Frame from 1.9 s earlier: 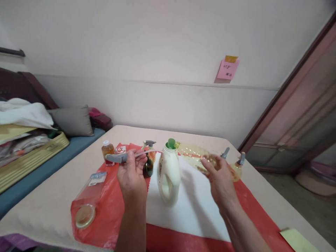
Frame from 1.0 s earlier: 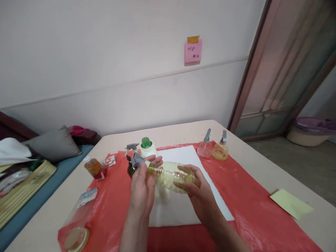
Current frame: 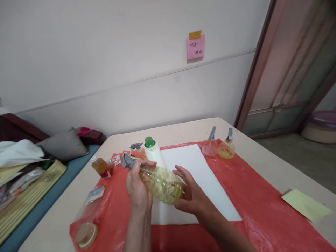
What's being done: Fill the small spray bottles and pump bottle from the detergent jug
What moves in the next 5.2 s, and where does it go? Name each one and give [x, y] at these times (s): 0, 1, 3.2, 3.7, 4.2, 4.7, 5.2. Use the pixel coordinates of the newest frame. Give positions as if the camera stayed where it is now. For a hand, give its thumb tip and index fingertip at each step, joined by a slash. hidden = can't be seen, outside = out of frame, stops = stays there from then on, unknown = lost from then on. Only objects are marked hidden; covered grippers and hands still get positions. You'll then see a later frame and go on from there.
ribbed yellow spray bottle body: [163, 185] [159, 185] hidden [138, 185] stops
grey spray head with pale green tip: [129, 162] [122, 163] [125, 172] stops
smooth yellow spray bottle body: [227, 150] [227, 150] [227, 150] [228, 152] [173, 185] [169, 196] [165, 199]
grey spray head with peach collar: [230, 135] [230, 135] [230, 135] [240, 137] [163, 156] [138, 167] [129, 170]
left hand: [138, 162]/[144, 163] [131, 164]/[138, 162] [160, 165]/[158, 165] [161, 164]/[161, 165] [178, 181]/[173, 164] [157, 176]/[162, 162] [146, 172]/[156, 174]
right hand: [175, 204]/[176, 167] [177, 183]/[173, 172] [231, 147]/[235, 146] [228, 145]/[232, 143] [172, 191]/[176, 165] [181, 182]/[164, 195] [169, 220]/[174, 181]

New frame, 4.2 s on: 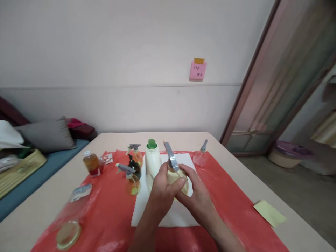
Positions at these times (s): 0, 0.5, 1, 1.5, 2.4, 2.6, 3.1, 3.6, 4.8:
smooth yellow spray bottle body: [177, 182] [172, 189] [174, 189] [174, 186] [178, 166] [168, 153] [153, 147] [141, 137] [168, 164]
grey spray head with peach collar: [171, 156] [152, 158] [152, 159] [147, 155] [79, 174] [82, 169] [69, 171] [65, 172] [93, 166]
left hand: [183, 178]/[177, 164] [167, 171]/[168, 161] [160, 166]/[165, 170] [154, 160]/[160, 165] [82, 168]/[106, 161] [97, 160]/[111, 160] [95, 159]/[104, 160] [96, 159]/[103, 161] [109, 156]/[118, 159]
right hand: [175, 188]/[179, 166] [181, 181]/[164, 193] [174, 210]/[176, 180] [185, 195]/[173, 175] [184, 175]/[189, 161] [175, 161]/[183, 149] [163, 155]/[167, 139] [152, 142]/[153, 128] [183, 165]/[180, 162]

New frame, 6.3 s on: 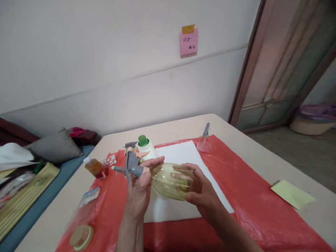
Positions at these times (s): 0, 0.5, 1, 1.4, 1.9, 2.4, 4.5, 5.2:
smooth yellow spray bottle body: [172, 181] [168, 184] [172, 181] [167, 188] [165, 198] [166, 198] hidden hidden
grey spray head with peach collar: [134, 167] [132, 165] [132, 165] [131, 164] [129, 164] [148, 166] [154, 140] [154, 140]
pink spray bottle body: [204, 143] [204, 143] [204, 143] [204, 143] [204, 143] [204, 143] [200, 143] [166, 204]
grey spray head with green collar: [206, 130] [206, 130] [206, 130] [206, 130] [206, 130] [206, 130] [205, 128] [154, 162]
left hand: [149, 168]/[156, 160] [142, 165]/[153, 158] [145, 164]/[155, 158] [145, 167]/[152, 167] [148, 169]/[152, 167] [163, 172]/[162, 173] [132, 158]/[131, 157] [163, 177]/[169, 172]
right hand: [185, 196]/[183, 167] [182, 191]/[180, 175] [182, 198]/[185, 169] [180, 181]/[172, 184] [160, 233]/[169, 180] [167, 223]/[166, 175] [197, 141]/[204, 136] [173, 234]/[157, 173]

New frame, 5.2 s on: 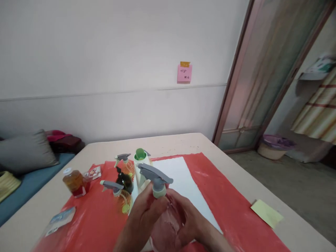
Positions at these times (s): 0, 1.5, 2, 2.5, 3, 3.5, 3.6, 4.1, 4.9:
pink spray bottle body: [166, 225] [149, 223] [145, 225] [131, 225] [149, 197] [154, 167] [152, 166] [141, 165] [132, 145]
grey spray head with green collar: [156, 178] [107, 187] [106, 187] [87, 184] outside [9, 208] [8, 208] outside outside
left hand: [168, 195]/[171, 190] [123, 186]/[128, 183] [125, 185]/[130, 183] [113, 183]/[125, 183] [22, 213]/[62, 191] [67, 185]/[83, 179] [67, 184]/[83, 179] [61, 186]/[78, 181] [40, 194]/[60, 186]
right hand: outside/[156, 190] [163, 219]/[137, 198] [170, 225]/[143, 195] [164, 226]/[141, 196] [168, 193]/[156, 183] [161, 171]/[169, 159] [157, 170]/[167, 157] [146, 171]/[146, 150] [123, 145]/[135, 133]

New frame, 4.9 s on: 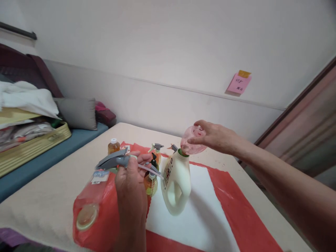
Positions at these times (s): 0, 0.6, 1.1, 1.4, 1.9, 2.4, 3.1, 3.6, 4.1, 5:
pink spray bottle body: [194, 140] [196, 140] [200, 142] [207, 148] [210, 185] [212, 198] [217, 213] [219, 210] [218, 211] [210, 215]
grey spray head with green collar: [114, 161] [127, 159] [135, 158] [140, 158] [147, 162] [186, 170] [191, 171] [194, 172] [191, 172] [190, 167]
left hand: [132, 154]/[137, 153] [144, 154]/[147, 153] [151, 154]/[153, 153] [156, 155]/[157, 155] [156, 158]/[162, 157] [199, 170]/[195, 167] [203, 177]/[205, 178] [206, 178]/[206, 177] [202, 175]/[202, 176] [202, 178]/[197, 177]
right hand: [187, 138]/[195, 129] [193, 136]/[197, 128] [197, 139]/[201, 130] [200, 153]/[208, 135] [228, 187]/[214, 182] [231, 203]/[219, 189] [231, 204]/[205, 212] [234, 213]/[208, 197] [238, 222]/[213, 194] [236, 233]/[212, 199]

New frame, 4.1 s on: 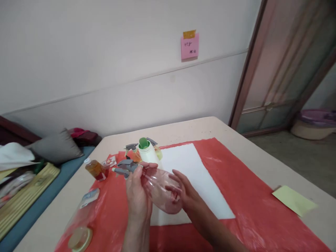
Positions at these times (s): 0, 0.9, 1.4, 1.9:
pink spray bottle body: [164, 190] [154, 199] [172, 194] [180, 166]
grey spray head with green collar: [129, 167] [126, 164] [164, 164] [183, 147]
left hand: [141, 165]/[147, 164] [141, 167]/[143, 167] [175, 177]/[171, 168] [127, 162]/[130, 162]
right hand: [179, 194]/[171, 174] [172, 207]/[167, 180] [173, 211]/[174, 174] [177, 172]/[185, 156]

